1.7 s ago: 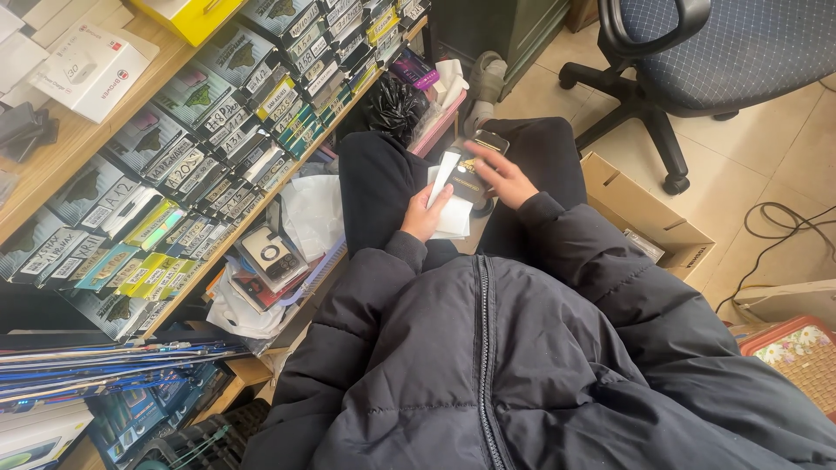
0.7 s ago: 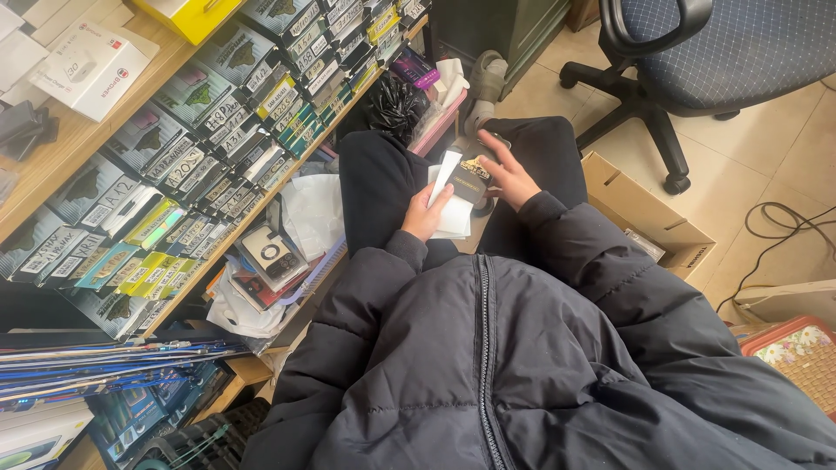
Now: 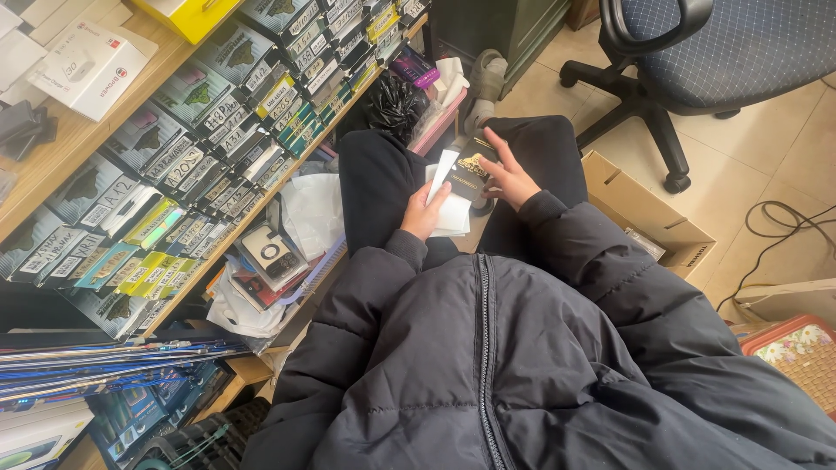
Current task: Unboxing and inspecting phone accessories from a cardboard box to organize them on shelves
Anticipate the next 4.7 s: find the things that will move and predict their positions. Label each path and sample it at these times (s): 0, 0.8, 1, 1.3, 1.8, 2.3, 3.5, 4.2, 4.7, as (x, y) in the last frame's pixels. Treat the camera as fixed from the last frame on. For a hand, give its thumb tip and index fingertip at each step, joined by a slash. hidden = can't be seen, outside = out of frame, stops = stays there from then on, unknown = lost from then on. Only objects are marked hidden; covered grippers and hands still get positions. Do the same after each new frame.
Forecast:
left hand: (453, 184)/(452, 193) (445, 182)/(446, 189) (444, 183)/(445, 190) (453, 184)/(452, 187) (443, 182)/(444, 184) (445, 182)/(447, 187) (446, 184)/(446, 187) (448, 182)/(447, 184) (442, 179)/(442, 178)
right hand: (478, 161)/(481, 134) (467, 175)/(455, 162) (465, 180)/(452, 175) (480, 160)/(483, 133) (466, 176)/(455, 176) (476, 161)/(470, 144) (471, 169)/(460, 159) (475, 163)/(467, 149) (466, 178)/(454, 180)

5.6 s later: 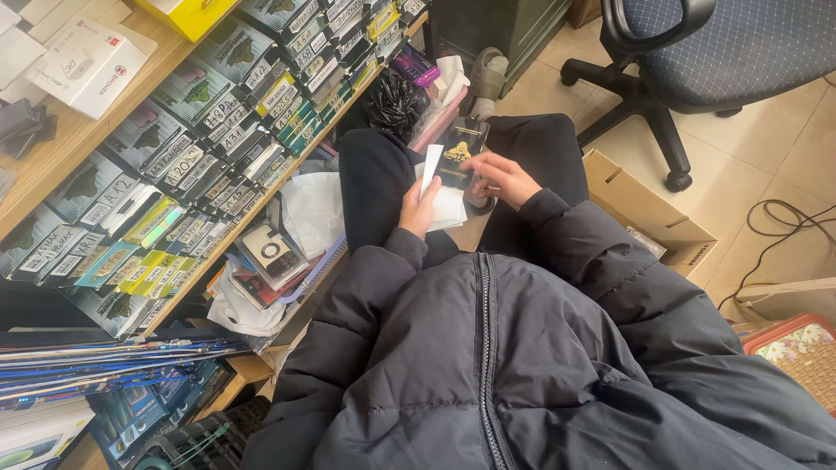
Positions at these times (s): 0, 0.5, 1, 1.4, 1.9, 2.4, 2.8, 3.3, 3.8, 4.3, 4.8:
glass screen protector with gold logo: (458, 154) (466, 158) (476, 166) (474, 163) (474, 164) (474, 164) (477, 166) (473, 165) (474, 164) (471, 162) (466, 161)
left hand: (443, 176)/(442, 174) (445, 182)/(445, 182) (455, 183)/(455, 182) (453, 184)/(453, 184) (455, 183)/(454, 182) (453, 184)/(452, 183) (456, 184)/(456, 184) (455, 184)/(452, 181) (454, 184)/(452, 181) (451, 182)/(451, 181) (447, 182)/(445, 180)
right hand: (473, 165)/(464, 164) (468, 172)/(455, 162) (482, 156)/(490, 127) (470, 169)/(462, 151) (464, 181)/(450, 167) (465, 180)/(453, 166) (472, 165)/(473, 137) (470, 171)/(468, 143) (467, 176)/(459, 156) (464, 183)/(451, 174) (471, 168)/(463, 150)

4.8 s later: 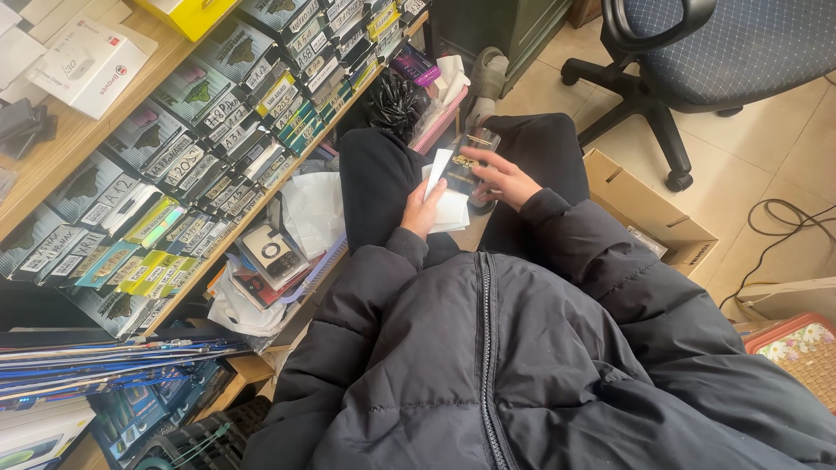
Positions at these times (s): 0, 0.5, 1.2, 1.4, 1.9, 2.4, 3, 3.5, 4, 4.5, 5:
right hand: (472, 168)/(464, 149) (475, 161)/(472, 140) (466, 177)/(457, 183) (474, 164)/(465, 154) (469, 169)/(464, 146) (473, 166)/(470, 141) (465, 177)/(454, 159) (471, 167)/(465, 147) (472, 167)/(462, 151) (469, 171)/(457, 170) (475, 162)/(475, 137)

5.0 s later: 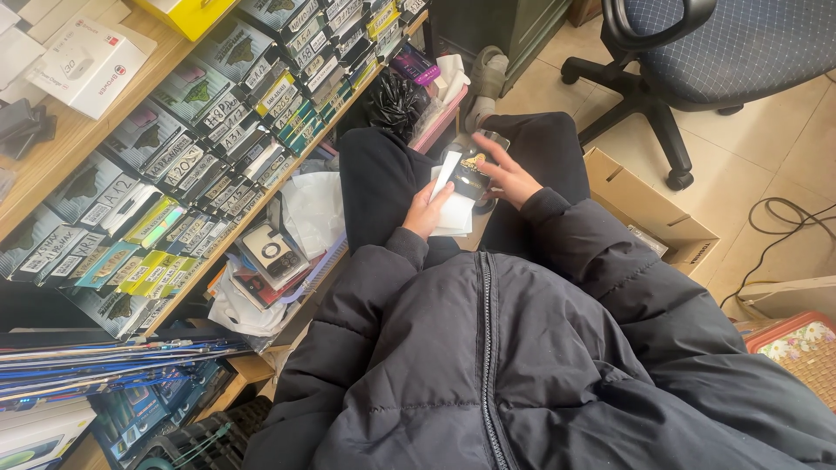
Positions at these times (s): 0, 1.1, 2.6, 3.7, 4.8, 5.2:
glass screen protector with gold logo: (477, 164) (477, 156) (495, 147) (492, 137) stops
white protective sleeve: (447, 172) (447, 170) (461, 212) stops
stack of white sleeved screen protectors: (453, 214) (455, 210) (440, 177) stops
left hand: (459, 185)/(456, 180) (464, 184)/(463, 183) (454, 188)/(455, 199) stops
right hand: (475, 162)/(475, 137) (480, 152)/(479, 150) (500, 143)/(497, 142) stops

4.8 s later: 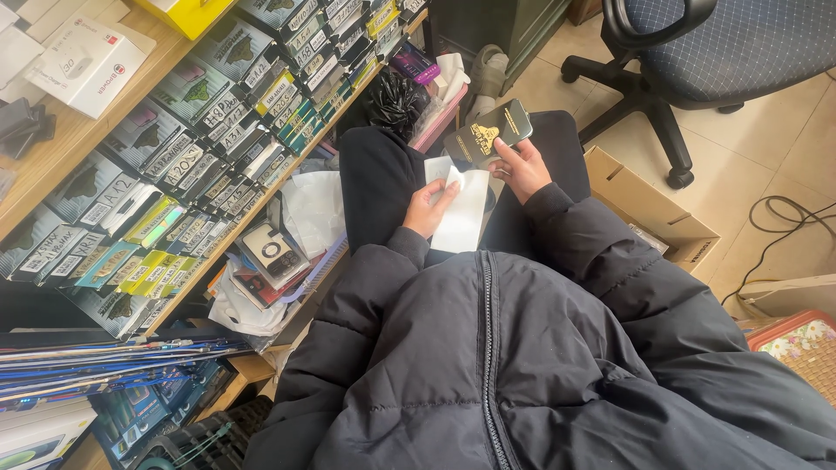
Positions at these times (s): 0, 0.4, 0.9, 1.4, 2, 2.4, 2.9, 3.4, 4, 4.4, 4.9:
glass screen protector with gold logo: (487, 136) (486, 136) (485, 142) (479, 159) (480, 154) (480, 148) hidden hidden hidden hidden hidden
white protective sleeve: (461, 209) (461, 208) (460, 207) (465, 211) (464, 201) (465, 192) (472, 177) (644, 186) (604, 259) (605, 259) hidden
stack of white sleeved screen protectors: (438, 172) (438, 172) (435, 171) (440, 174) (437, 173) (435, 173) (440, 186) (452, 198) stops
left hand: (458, 183)/(456, 196) (452, 182)/(456, 197) (450, 182)/(454, 196) (454, 185)/(458, 195) (458, 185)/(458, 194) (458, 182)/(459, 189) (447, 174)/(454, 179) (442, 179)/(463, 190) (444, 179)/(465, 188) (445, 180)/(465, 188) (451, 193)/(459, 183)
right hand: (494, 139)/(494, 137) (495, 138)/(495, 139) (495, 138)/(493, 140) (486, 157)/(484, 153) (483, 159)/(493, 128) (478, 163)/(482, 139) (495, 152)/(498, 136) (676, 194)/(683, 192) (616, 269)/(625, 265) (605, 269)/(612, 268) (589, 114)/(584, 114)

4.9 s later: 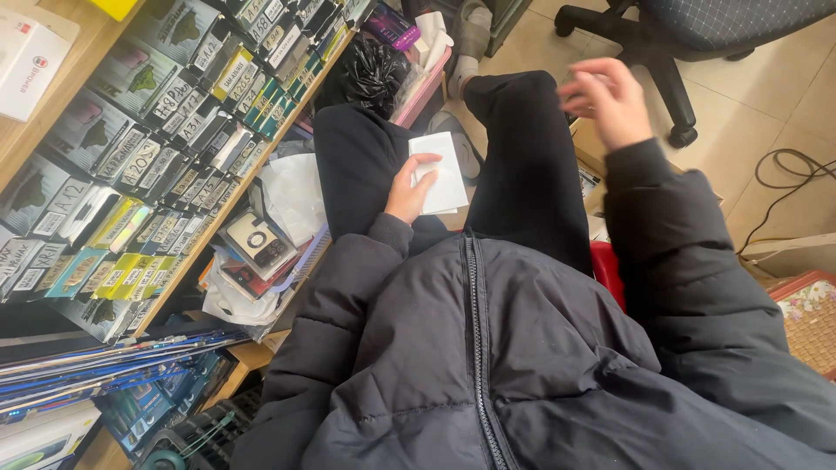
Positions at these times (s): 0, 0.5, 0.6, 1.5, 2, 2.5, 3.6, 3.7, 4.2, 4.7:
stack of white sleeved screen protectors: (439, 175) (426, 175) (422, 169) (426, 154) (429, 152) (424, 151) (438, 188) stops
white protective sleeve: (441, 172) (455, 174) (458, 167) (454, 181) (453, 185) (449, 176) (428, 148) stops
glass screen protector with gold logo: hidden hidden hidden hidden (459, 176) (465, 141) (479, 124) (472, 131) (462, 138) (460, 138)
left hand: (432, 173)/(440, 162) (454, 176)/(442, 150) (449, 167)/(434, 141) (455, 172)/(455, 171) (453, 169)/(456, 174) (445, 163)/(452, 173) (432, 157)/(440, 165) (437, 161)/(443, 170) (436, 158)/(438, 171) (434, 161)/(436, 173)
right hand: (577, 77)/(571, 78) (464, 141)/(460, 126) (471, 135)/(467, 118) (465, 135)/(463, 143) (466, 141)/(466, 148) (461, 124)/(465, 135) (492, 107)/(503, 117) (478, 113)/(477, 127) (465, 130)/(467, 97) (452, 141)/(450, 112)

